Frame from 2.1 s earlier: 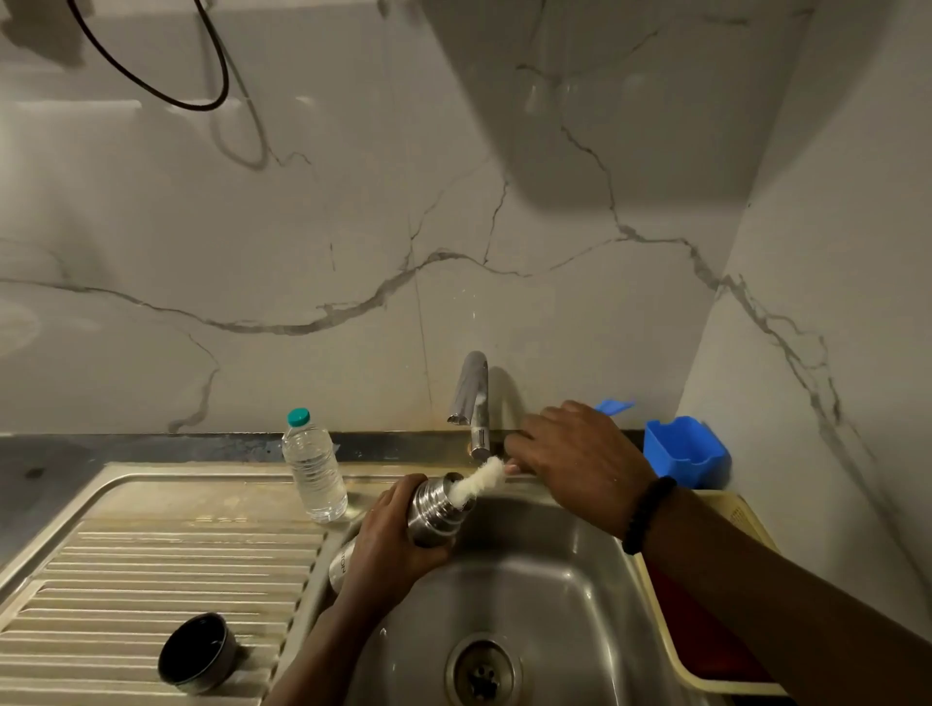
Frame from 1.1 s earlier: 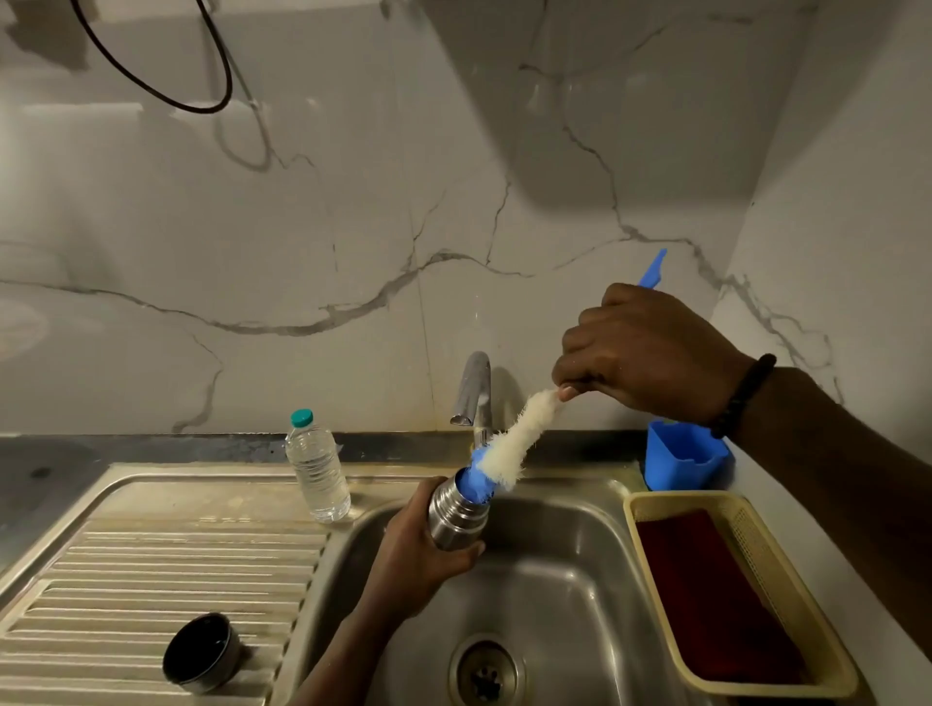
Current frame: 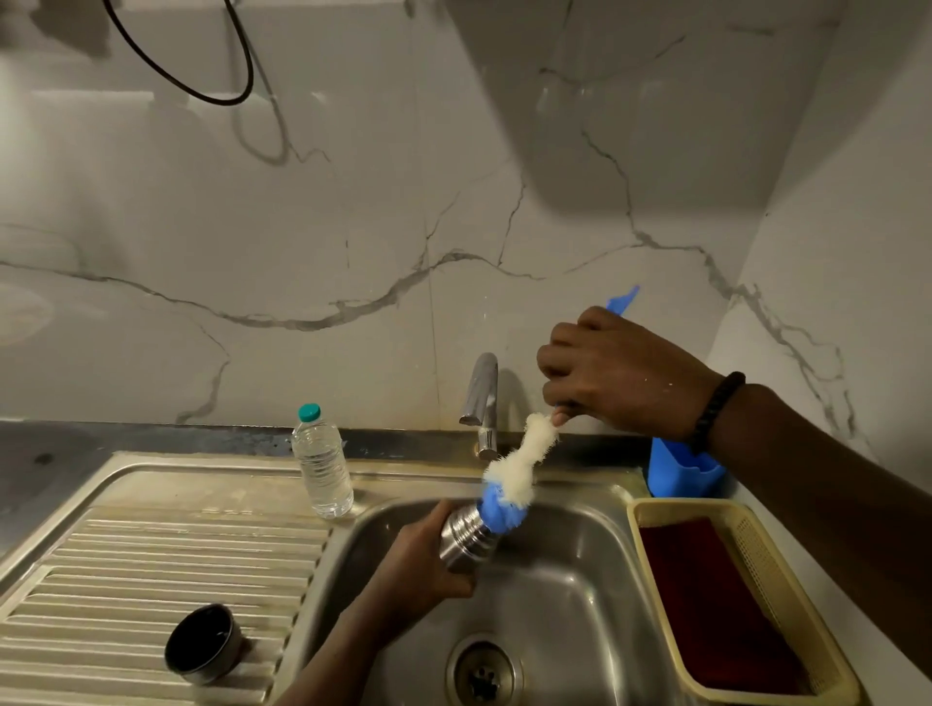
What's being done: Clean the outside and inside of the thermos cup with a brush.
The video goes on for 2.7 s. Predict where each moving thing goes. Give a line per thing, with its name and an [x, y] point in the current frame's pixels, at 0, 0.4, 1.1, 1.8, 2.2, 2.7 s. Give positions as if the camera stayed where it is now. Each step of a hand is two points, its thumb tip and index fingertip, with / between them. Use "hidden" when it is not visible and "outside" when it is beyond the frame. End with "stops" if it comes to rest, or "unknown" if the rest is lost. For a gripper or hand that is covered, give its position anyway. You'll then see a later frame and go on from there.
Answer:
stainless steel thermos bottle: [435, 563] [422, 563] [437, 514] [409, 535] [380, 506] [399, 509]
blue and white bottle brush: [543, 431] [567, 455] [588, 425] [492, 454] [441, 490] [418, 511]
left hand: [481, 584]/[477, 521] [470, 585]/[457, 514] [485, 540]/[466, 474] [359, 475]/[372, 486] [345, 473]/[376, 479] [368, 492]/[393, 484]
right hand: [572, 412]/[574, 406] [580, 437]/[585, 441] [600, 407]/[642, 404] [527, 476]/[529, 491] [456, 527]/[447, 499] [464, 516]/[461, 527]

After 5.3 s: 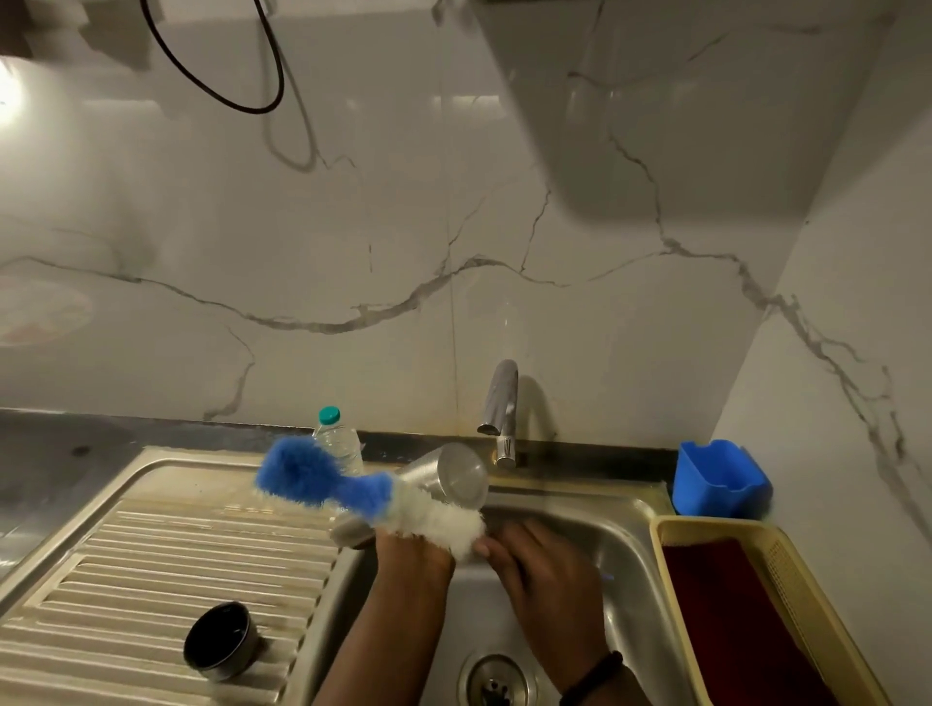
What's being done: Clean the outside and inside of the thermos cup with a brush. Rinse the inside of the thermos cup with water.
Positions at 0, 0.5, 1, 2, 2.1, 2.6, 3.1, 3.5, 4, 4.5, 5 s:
stainless steel thermos bottle: hidden [384, 515] [410, 499] [403, 496] [404, 493] [475, 569] [505, 540] [510, 539] [491, 539] [473, 518] [467, 520]
blue and white bottle brush: [451, 527] [438, 502] [490, 489] [449, 519] [459, 535] [656, 396] [793, 401] [764, 423] [766, 437] stops
right hand: [484, 535]/[486, 553] [464, 517]/[473, 516] [517, 518]/[514, 564] [481, 533]/[467, 536] [494, 549]/[480, 546] [704, 419]/[699, 417] [828, 361]/[822, 372] [772, 388]/[765, 391] [679, 418]/[672, 422] [516, 455]/[512, 441] [502, 451]/[492, 457]

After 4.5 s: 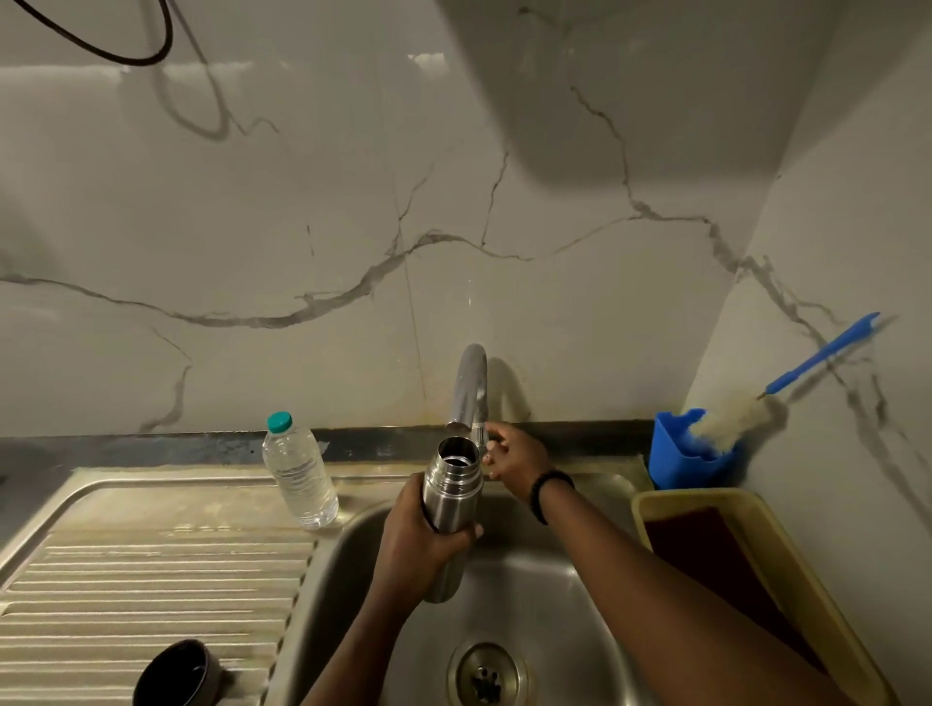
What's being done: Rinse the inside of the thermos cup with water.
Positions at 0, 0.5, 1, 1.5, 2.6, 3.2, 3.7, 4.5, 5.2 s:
stainless steel thermos bottle: [449, 518] [442, 520] [448, 523] [449, 529] [448, 522] [469, 524] [478, 592] [474, 612] [475, 557]
left hand: [482, 534]/[448, 479] [471, 540]/[442, 492] [480, 542]/[450, 490] [479, 550]/[451, 498] [478, 544]/[449, 494] [448, 593]/[414, 533] [461, 586]/[451, 554] [451, 522]/[465, 532] [478, 483]/[466, 471]
right hand: [489, 443]/[484, 428] [475, 439]/[465, 447] [473, 429]/[466, 436] [486, 443]/[480, 437] [480, 441]/[470, 433] [453, 528]/[478, 483] [453, 541]/[482, 512] [444, 535]/[471, 516] [438, 575]/[459, 518]

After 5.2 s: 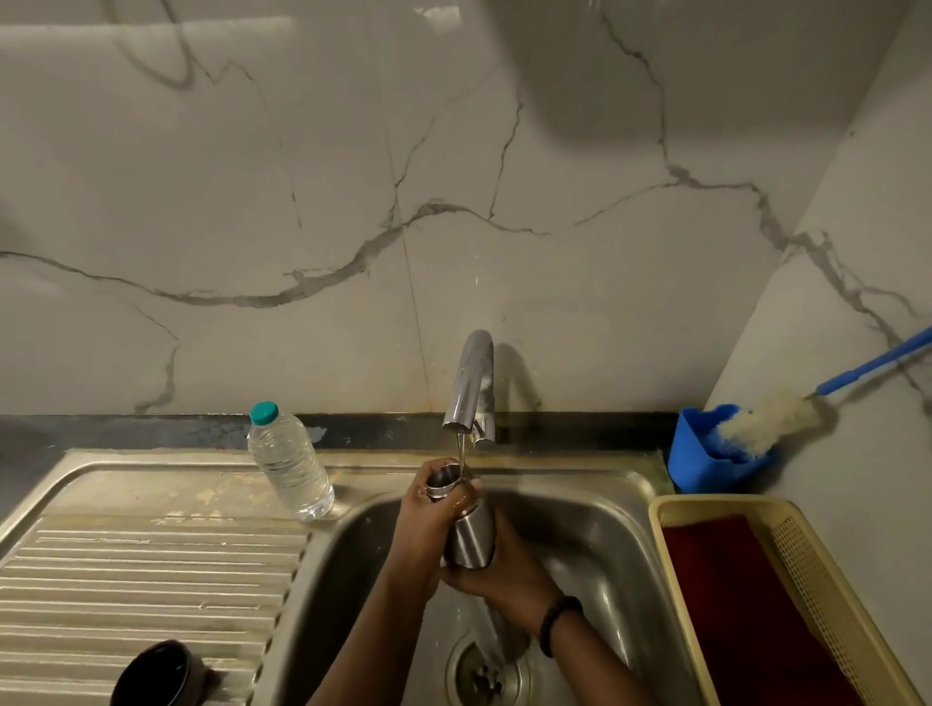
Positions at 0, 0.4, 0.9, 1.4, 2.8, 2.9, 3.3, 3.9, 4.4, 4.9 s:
stainless steel thermos bottle: [476, 562] [476, 535] [443, 536] [429, 514] [464, 531] [464, 529] [468, 557] [437, 514] [477, 514] [478, 522]
left hand: [481, 484]/[469, 469] [497, 467]/[484, 458] [377, 472]/[377, 480] [440, 486]/[466, 508] [512, 538]/[481, 490] [504, 532]/[473, 488] [479, 511]/[475, 483] [479, 521]/[443, 470] [471, 488]/[475, 461] [465, 453]/[473, 460]
right hand: [436, 580]/[461, 516] [445, 516]/[470, 463] [471, 529]/[485, 524] [459, 496]/[490, 469] [450, 494]/[452, 470] [443, 496]/[441, 481] [428, 508]/[416, 484] [458, 445]/[470, 448] [450, 496]/[481, 438] [446, 541]/[467, 474]

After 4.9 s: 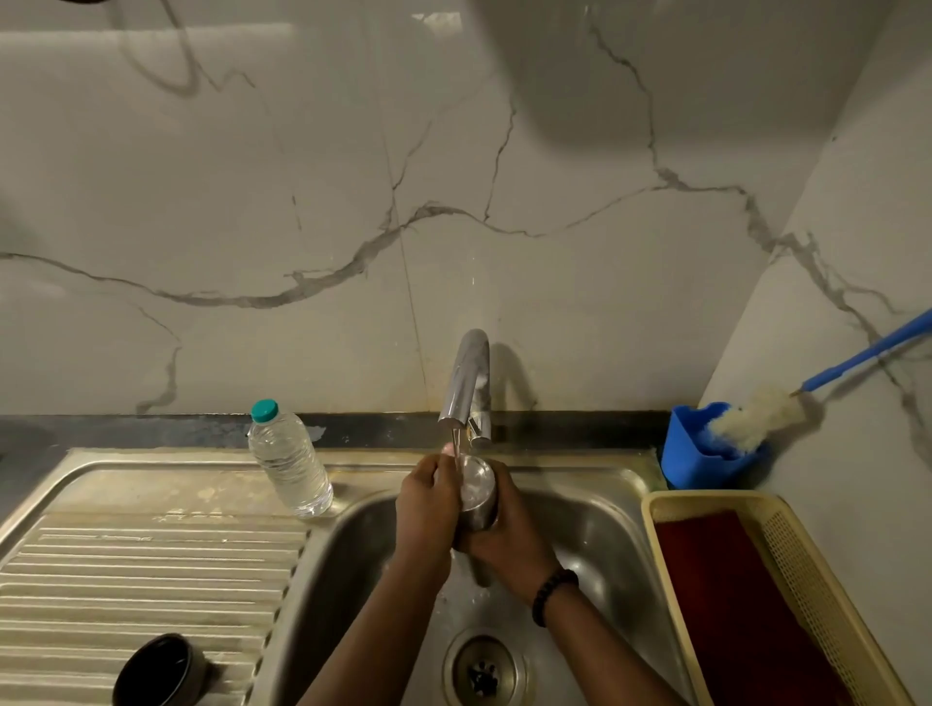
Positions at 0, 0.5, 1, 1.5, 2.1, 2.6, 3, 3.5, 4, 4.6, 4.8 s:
stainless steel thermos bottle: [473, 517] [476, 516] [457, 500] [448, 521] [458, 541] [457, 532] [460, 525] [459, 522] [453, 517] [460, 535] [466, 540]
left hand: [461, 449]/[468, 456] [517, 497]/[485, 465] [440, 448]/[417, 428] [350, 505]/[365, 513] [489, 560]/[466, 502] [488, 551]/[456, 494] [495, 541]/[460, 485] [493, 539]/[459, 481] [485, 535]/[450, 479] [470, 613]/[444, 501] [460, 633]/[423, 527]
right hand: [442, 536]/[463, 470] [445, 524]/[464, 471] [450, 566]/[477, 509] [533, 470]/[515, 490] [430, 490]/[453, 469] [489, 432]/[486, 424] [478, 424]/[471, 424] [471, 426]/[468, 426] [490, 431]/[476, 424] [432, 556]/[459, 487] [441, 550]/[476, 480]

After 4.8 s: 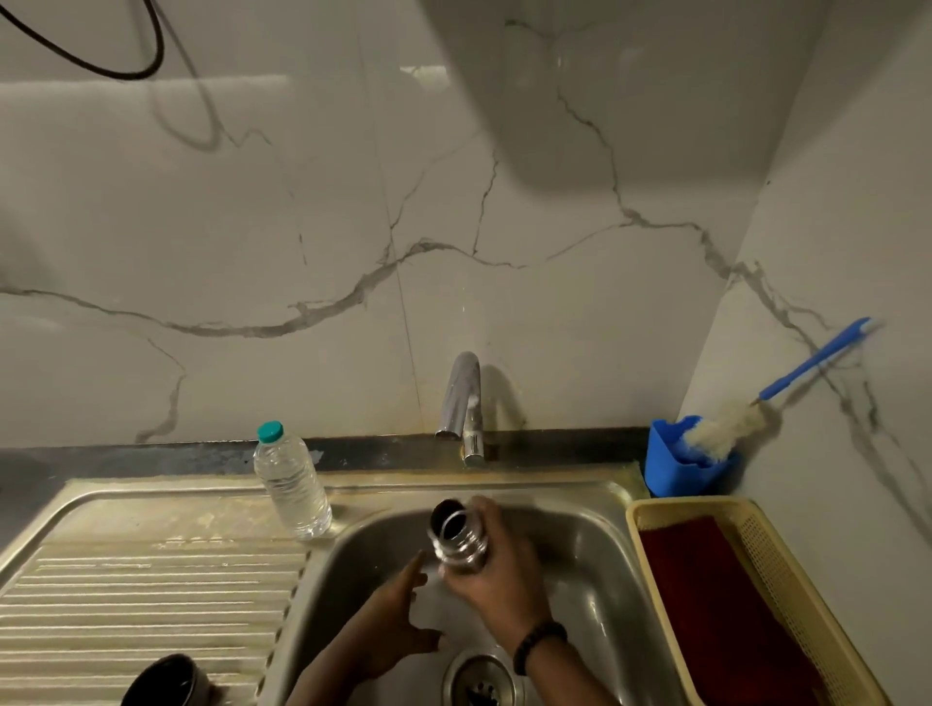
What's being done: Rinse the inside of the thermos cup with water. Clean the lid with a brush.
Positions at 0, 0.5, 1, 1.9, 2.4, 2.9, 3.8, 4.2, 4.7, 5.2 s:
stainless steel thermos bottle: [463, 550] [462, 541] [400, 573] [227, 526] [191, 539] stops
blue and white bottle brush: [741, 416] [741, 416] [741, 416] [741, 416] [741, 416] [741, 416] [741, 416] [746, 408] [737, 341] [597, 468]
steel cup lid with black interior: [166, 684] [166, 684] [166, 684] [166, 684] [147, 697] [182, 657] [439, 566] [489, 524] [490, 523] [423, 542]
left hand: [459, 642]/[421, 545] [424, 576]/[412, 548] [439, 559]/[387, 501] [190, 588]/[185, 581] outside/[170, 654] [207, 692]/[174, 625] [471, 594]/[449, 541] [519, 554]/[495, 497] [514, 540]/[491, 502] [423, 518]/[427, 500]
right hand: [439, 561]/[471, 492] [497, 515]/[504, 505] [409, 624]/[413, 558] [191, 571]/[240, 499] [156, 591]/[205, 514] [187, 606]/[252, 514] [554, 502]/[539, 483] [695, 436]/[686, 406] [692, 360]/[686, 353] [526, 497]/[476, 448]

